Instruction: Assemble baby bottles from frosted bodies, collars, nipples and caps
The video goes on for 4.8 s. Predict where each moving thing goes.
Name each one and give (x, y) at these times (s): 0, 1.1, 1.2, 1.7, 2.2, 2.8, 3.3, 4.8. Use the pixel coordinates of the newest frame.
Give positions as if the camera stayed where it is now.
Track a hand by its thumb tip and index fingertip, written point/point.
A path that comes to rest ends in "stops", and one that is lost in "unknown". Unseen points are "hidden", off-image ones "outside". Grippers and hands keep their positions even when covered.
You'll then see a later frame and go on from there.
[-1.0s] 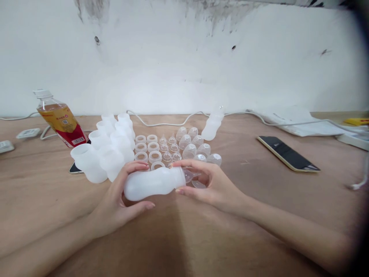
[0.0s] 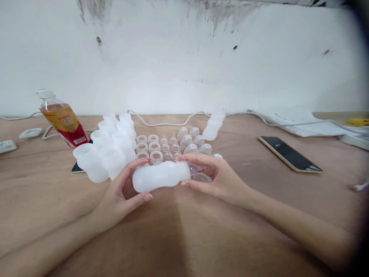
frosted baby bottle body: (157, 176) (158, 184) (157, 183) (156, 183) (155, 184) (150, 177) (147, 175) (152, 182)
collar with clear nipple fitted: (187, 170) (188, 176) (187, 177) (186, 177) (186, 178) (171, 158) (167, 154) (176, 164)
clear dome cap: (201, 179) (201, 179) (201, 179) hidden hidden (204, 179) (197, 141) (189, 160)
left hand: (148, 188)/(150, 164) (152, 195)/(156, 171) (152, 196)/(155, 172) (151, 195)/(155, 172) (152, 196)/(155, 175) (150, 184)/(145, 174) (144, 175)/(145, 167) (150, 187)/(151, 173)
right hand: (184, 184)/(175, 161) (184, 192)/(175, 167) (182, 190)/(175, 167) (185, 180)/(175, 167) (182, 185)/(173, 169) (201, 179)/(202, 167) (207, 137)/(198, 134) (192, 169)/(185, 150)

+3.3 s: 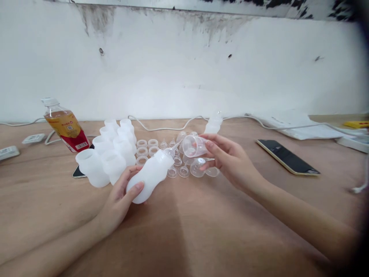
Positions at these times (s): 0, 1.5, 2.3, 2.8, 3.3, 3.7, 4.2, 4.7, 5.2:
frosted baby bottle body: (146, 179) (152, 186) (153, 187) (154, 188) (165, 181) (233, 134) (221, 140) (218, 141) (218, 141)
collar with clear nipple fitted: (166, 158) (175, 168) (176, 170) (176, 174) (191, 159) (251, 118) (230, 125) (227, 128) (227, 128)
clear dome cap: (194, 145) (187, 164) (185, 165) (185, 170) (201, 153) (258, 113) (233, 121) stops
left hand: (143, 179)/(145, 171) (150, 191)/(151, 177) (151, 194)/(151, 179) (153, 196)/(153, 183) (156, 201)/(154, 173) (154, 200)/(160, 189) (153, 196)/(159, 191) (154, 201)/(162, 192) (154, 228)/(165, 189)
right hand: (204, 142)/(195, 139) (189, 173)/(183, 154) (187, 177)/(179, 156) (186, 183)/(178, 161) (206, 167)/(192, 141) (244, 121)/(255, 103) (228, 128)/(235, 115) (221, 124)/(234, 104) (174, 227)/(163, 191)

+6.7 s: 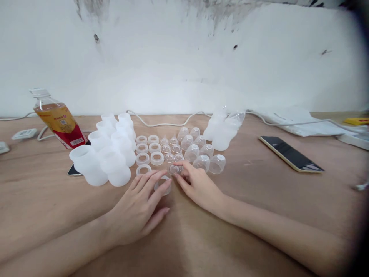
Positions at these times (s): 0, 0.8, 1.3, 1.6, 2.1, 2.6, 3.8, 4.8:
translucent screw collar: (163, 185) (156, 183) (159, 182) (162, 185) (162, 185) (163, 185) (163, 189) (167, 183)
clear silicone nipple: (174, 169) (175, 185) (176, 177) (174, 178) (164, 183) (163, 185) (163, 186) (167, 183)
left hand: (163, 206)/(172, 185) (156, 192)/(157, 173) (159, 193)/(159, 173) (164, 196)/(164, 177) (165, 195)/(163, 180) (165, 195)/(162, 181) (159, 193)/(159, 189) (164, 185)/(164, 178)
right hand: (177, 174)/(172, 167) (176, 191)/(174, 184) (179, 183)/(175, 170) (181, 182)/(170, 171) (175, 198)/(158, 189) (177, 196)/(163, 183) (171, 192)/(164, 189) (169, 180)/(166, 179)

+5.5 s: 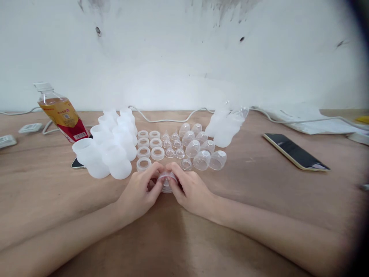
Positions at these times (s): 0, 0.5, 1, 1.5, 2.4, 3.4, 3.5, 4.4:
translucent screw collar: (167, 182) (165, 178) (165, 179) (165, 181) (164, 179) (166, 179) (166, 180) (168, 166)
clear silicone nipple: (167, 182) (165, 173) (164, 172) (164, 174) (164, 171) (166, 172) (166, 172) (169, 164)
frosted baby bottle body: (116, 160) (116, 160) (116, 160) (116, 160) (116, 160) (116, 160) (116, 160) (126, 167)
left hand: (163, 178)/(164, 179) (161, 179)/(160, 176) (158, 182)/(160, 179) (159, 183)/(162, 181) (157, 182)/(161, 179) (157, 176)/(163, 175) (160, 179)/(165, 175) (134, 171)/(124, 144)
right hand: (169, 179)/(165, 176) (171, 181)/(167, 173) (172, 183)/(167, 176) (174, 184)/(167, 178) (173, 182)/(169, 179) (167, 174)/(169, 164) (166, 175)/(168, 162) (176, 162)/(167, 155)

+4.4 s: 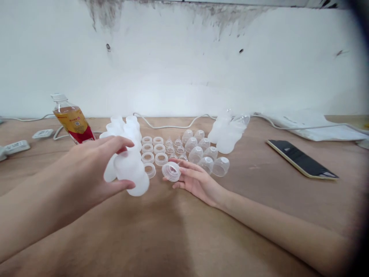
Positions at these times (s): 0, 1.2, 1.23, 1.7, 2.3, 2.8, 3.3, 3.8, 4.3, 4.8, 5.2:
translucent screw collar: (171, 172) (179, 156) (179, 157) (181, 165) (181, 170) (178, 174) stops
clear silicone nipple: (172, 170) (180, 156) (180, 157) (187, 161) (189, 166) (186, 171) stops
frosted baby bottle body: (132, 172) (154, 172) (154, 172) (156, 183) (158, 180) stops
left hand: (140, 177)/(131, 151) (157, 180)/(155, 162) (157, 181)/(155, 163) (162, 179)/(168, 177) (162, 191)/(163, 165) (163, 189)/(165, 167) (162, 189)/(165, 171) (162, 187)/(160, 168) (164, 191)/(158, 170) (164, 188)/(158, 169) (163, 190)/(158, 172)
right hand: (179, 169)/(171, 161) (188, 156)/(184, 149) (188, 157)/(184, 149) (182, 176)/(180, 154) (179, 183)/(175, 161) (177, 189)/(172, 164) (177, 187)/(173, 162) (177, 187)/(174, 162) (177, 186)/(173, 160) (178, 188)/(173, 160) (175, 182)/(174, 164)

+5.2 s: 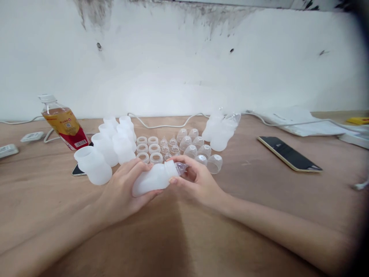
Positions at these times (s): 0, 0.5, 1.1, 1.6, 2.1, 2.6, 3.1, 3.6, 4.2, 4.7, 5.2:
translucent screw collar: (172, 171) (172, 174) (174, 180) (165, 166) (161, 160) (156, 159) (163, 163) (166, 164) (168, 167) (167, 170) (225, 117)
clear silicone nipple: (180, 168) (182, 172) (182, 174) (174, 157) (167, 151) (162, 150) (170, 157) (175, 159) (177, 162) (175, 164) (240, 104)
frosted baby bottle body: (150, 180) (151, 183) (152, 191) (149, 186) (147, 182) (143, 179) (147, 182) (148, 182) (150, 183) (150, 185) (190, 138)
clear dome cap: (214, 164) (214, 164) (214, 164) (214, 164) (224, 160) (186, 148) (181, 154) (178, 159) (177, 162) (174, 164) (244, 103)
left hand: (157, 189)/(152, 172) (153, 188)/(158, 175) (164, 202)/(158, 187) (158, 187)/(150, 181) (155, 179)/(148, 177) (149, 174)/(148, 170) (155, 179)/(152, 174) (157, 182)/(153, 177) (158, 185)/(155, 178) (157, 187)/(154, 178) (153, 185)/(155, 164)
right hand: (169, 181)/(167, 163) (170, 179)/(171, 169) (182, 174)/(172, 179) (196, 163)/(201, 156) (222, 156)/(231, 156) (193, 149)/(182, 138) (189, 155)/(179, 145) (185, 164)/(172, 148) (186, 168)/(171, 150) (180, 176)/(166, 154) (236, 118)/(226, 102)

